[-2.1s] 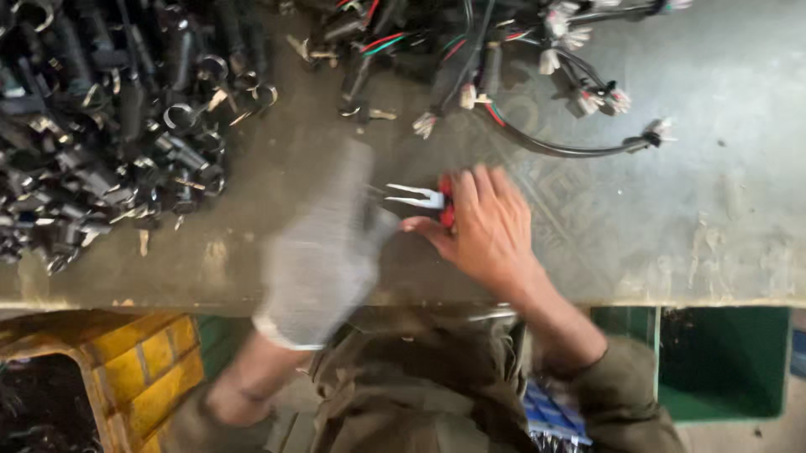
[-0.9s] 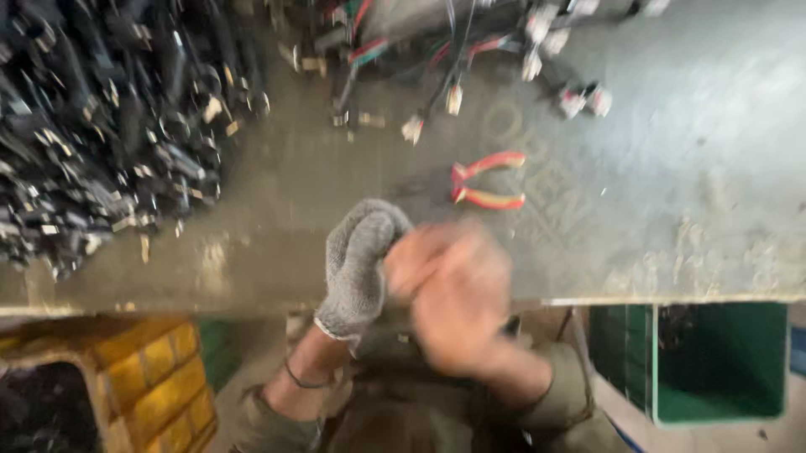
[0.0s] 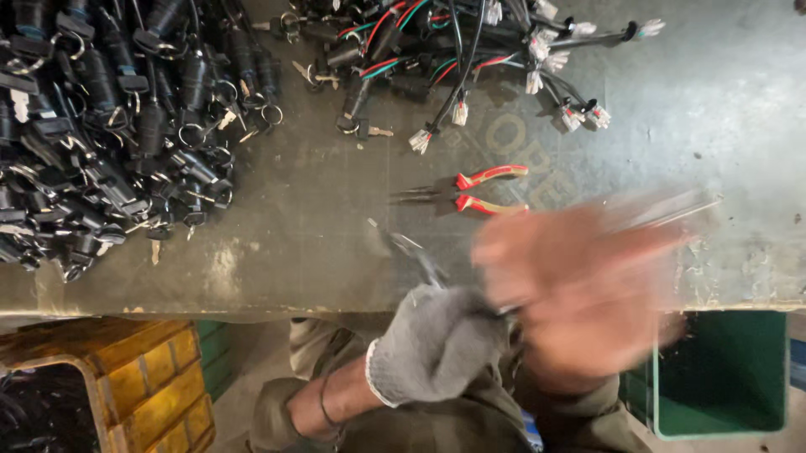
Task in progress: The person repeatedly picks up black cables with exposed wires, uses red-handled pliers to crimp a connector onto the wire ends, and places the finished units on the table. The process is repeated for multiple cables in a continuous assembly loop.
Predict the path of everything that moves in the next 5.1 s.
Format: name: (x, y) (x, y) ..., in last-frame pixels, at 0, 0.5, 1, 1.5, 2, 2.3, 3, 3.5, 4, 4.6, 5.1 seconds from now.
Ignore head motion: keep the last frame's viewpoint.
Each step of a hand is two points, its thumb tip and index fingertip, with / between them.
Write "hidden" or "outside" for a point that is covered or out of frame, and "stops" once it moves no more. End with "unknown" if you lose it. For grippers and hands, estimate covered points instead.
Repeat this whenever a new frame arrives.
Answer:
red-handled pliers: (466, 193) (466, 193) (466, 193) (466, 193) (466, 193) (466, 193) (466, 193) (531, 181) (482, 212) (478, 219) (473, 221)
black key switch with cable: (504, 308) (423, 191) (382, 218) (376, 236) (391, 210) (394, 216) (412, 146) (476, 168) (477, 181) (480, 185) (492, 185)
left hand: (493, 317)/(500, 306) (409, 226)/(432, 206) (421, 243)/(404, 192) (451, 262)/(436, 192) (443, 238)/(442, 214) (447, 236)/(456, 211) (425, 199)/(428, 164) (449, 230)/(458, 206) (442, 252)/(441, 198) (445, 246)/(432, 193) (451, 254)/(445, 201)
right hand: (617, 263)/(573, 265) (471, 203)/(476, 150) (463, 250)/(450, 216) (457, 258)/(452, 227) (461, 231)/(448, 237) (454, 228)/(439, 229) (448, 222)/(479, 158) (478, 224)/(478, 201) (448, 221)/(468, 206) (465, 236)/(477, 218) (459, 236)/(461, 213)

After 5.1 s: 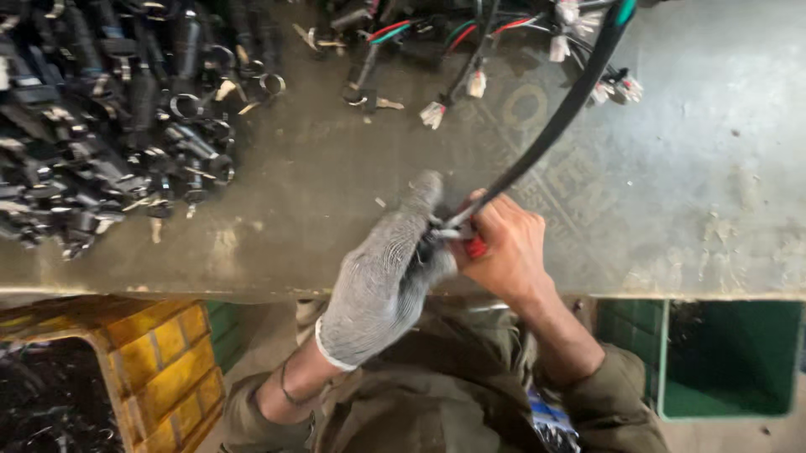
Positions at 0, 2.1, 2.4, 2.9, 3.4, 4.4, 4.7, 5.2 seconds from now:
red-handled pliers: (471, 238) (517, 117) stops
black key switch with cable: (497, 189) (35, 17) stops
black key switch with cable: hidden hidden outside (564, 17) outside (485, 194) (551, 234) (503, 198)
left hand: (445, 268)/(438, 205) (418, 182)/(408, 123) (433, 144)/(419, 66) (499, 105)/outside (422, 68)/outside (469, 255)/(485, 253) (541, 284)/(522, 249) (448, 242)/(467, 278)
right hand: (458, 238)/(460, 213) outside outside outside (553, 46)/(571, 4) (514, 214)/(495, 187) (784, 111)/(702, 153) outside

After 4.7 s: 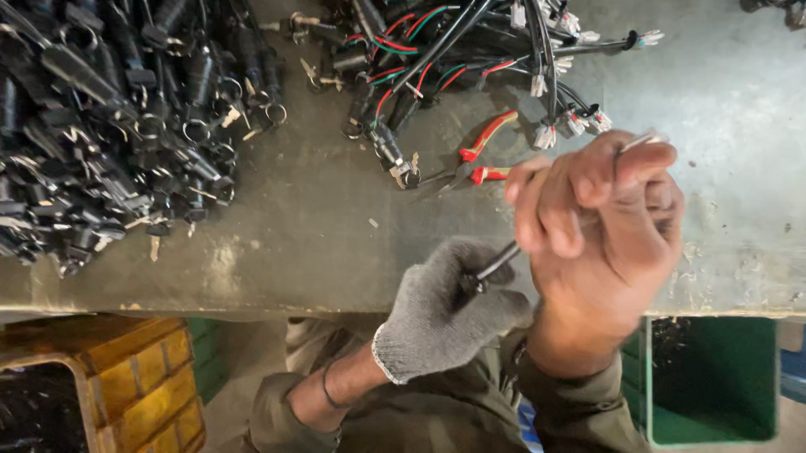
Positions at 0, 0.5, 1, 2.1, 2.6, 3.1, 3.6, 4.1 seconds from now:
red-handled pliers: (474, 165) (474, 165) (474, 165) (474, 165) (474, 165) (526, 167) (475, 240) (470, 248)
black key switch with cable: (501, 258) (463, 228) (369, 233) (391, 242) (410, 154) (443, 164) (484, 208) (472, 202)
left hand: (501, 302)/(485, 272) (418, 264)/(435, 296) (415, 250)/(397, 211) (452, 304)/(460, 266) (436, 235)/(435, 186) (420, 246)/(435, 227) (429, 253)/(435, 207) (442, 268)/(425, 205)
right hand: (644, 170)/(593, 197) (664, 68)/(588, 70) (443, 249)/(440, 217) (450, 278)/(425, 258) (446, 233)/(450, 202) (490, 202)/(503, 181) (459, 233)/(475, 221) (451, 253)/(464, 229)

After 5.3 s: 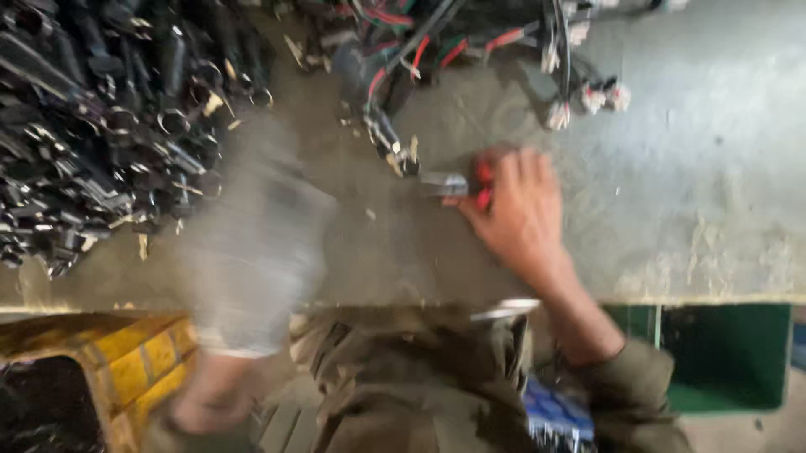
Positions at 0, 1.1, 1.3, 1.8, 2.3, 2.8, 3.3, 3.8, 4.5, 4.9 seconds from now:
red-handled pliers: (479, 187) (495, 174) (495, 174) (495, 174) (495, 174) (495, 174) (495, 174) (495, 174) (495, 174) (487, 177)
black key switch with cable: (383, 131) (396, 256) (406, 256) (406, 199) (540, 273) (386, 216) (357, 210) (379, 197) (408, 206) (388, 139)
left hand: (296, 172)/(270, 140) (393, 224)/(404, 197) (410, 234)/(416, 195) (434, 233)/(445, 219) (470, 297)/(471, 282) (416, 228)/(407, 199) (439, 245)/(424, 214) (444, 243)/(437, 209) (432, 252)/(438, 237) (387, 222)/(392, 188)
right hand: (451, 207)/(482, 169) (421, 285)/(408, 293) (417, 298)/(404, 289) (484, 230)/(475, 214) outside/(743, 203) (439, 228)/(445, 194) (453, 234)/(444, 206) (460, 240)/(456, 233) (442, 247)/(421, 217) (455, 215)/(491, 155)

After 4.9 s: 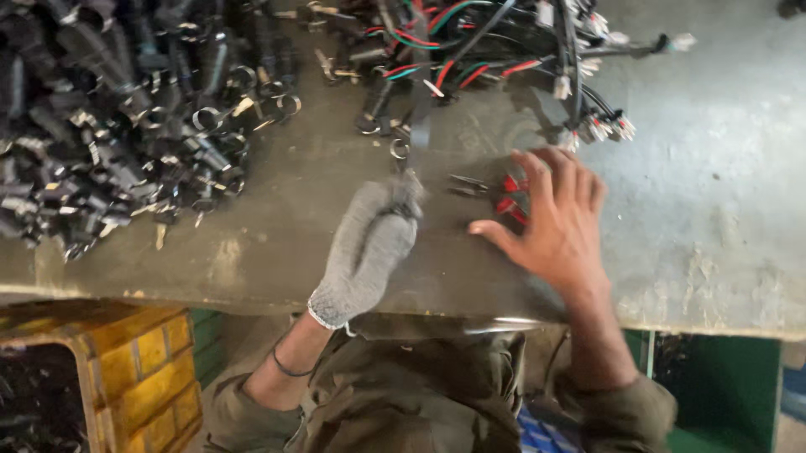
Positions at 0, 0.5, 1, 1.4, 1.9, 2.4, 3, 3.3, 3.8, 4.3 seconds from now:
red-handled pliers: (506, 195) (486, 239) (482, 243) (478, 253) (462, 266) (481, 256) (470, 217) (495, 197) stops
black key switch with cable: (416, 151) (500, 218) (496, 219) (481, 205) (475, 190) (491, 235) (362, 216) (322, 184) (243, 120) (243, 120)
black key switch with cable: (428, 107) (428, 107) (428, 107) (428, 107) (428, 107) (428, 107) (428, 107) (428, 107) (459, 157) (394, 294)
left hand: (407, 231)/(414, 199) (432, 257)/(455, 223) (452, 294)/(447, 214) (448, 277)/(432, 213) (419, 258)/(423, 202) (457, 295)/(456, 224) (335, 199)/(301, 145) (337, 184)/(296, 128) (423, 194)/(424, 170) (445, 250)/(451, 219)
right hand: (470, 231)/(510, 175) (483, 249)/(482, 225) (458, 251)/(480, 231) (468, 257)/(483, 241) (443, 264)/(458, 245) (441, 240)/(464, 229) (446, 238)/(479, 198) (477, 84)/(469, 50) (503, 123)/(527, 117) (439, 317)/(420, 291)

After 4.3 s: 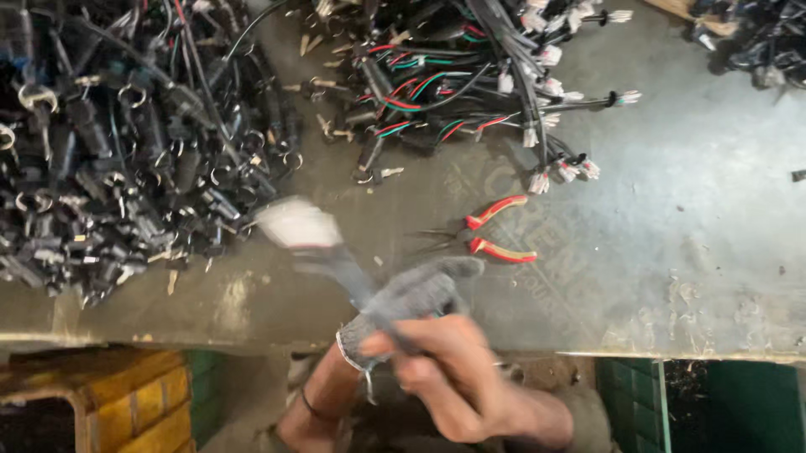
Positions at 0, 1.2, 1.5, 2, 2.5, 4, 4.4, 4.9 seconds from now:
red-handled pliers: (475, 234) (475, 234) (475, 234) (475, 234) (475, 234) (467, 278) (466, 281) (461, 282)
black key switch with cable: (384, 325) (423, 220) (395, 283) (368, 255) (392, 250) (466, 243) (472, 252) (455, 233)
left hand: (433, 287)/(438, 258) (407, 260)/(428, 252) (433, 280)/(420, 257) (442, 294)/(423, 250) (447, 301)/(454, 265) (415, 288)/(435, 255) (434, 313)/(435, 247) (440, 308)/(418, 243)
right hand: (425, 346)/(407, 321) (474, 252)/(478, 209) (445, 277)/(450, 242) (447, 285)/(446, 258) (454, 289)/(440, 283) (466, 287)/(458, 260) (440, 277)/(465, 266) (453, 293)/(459, 269)

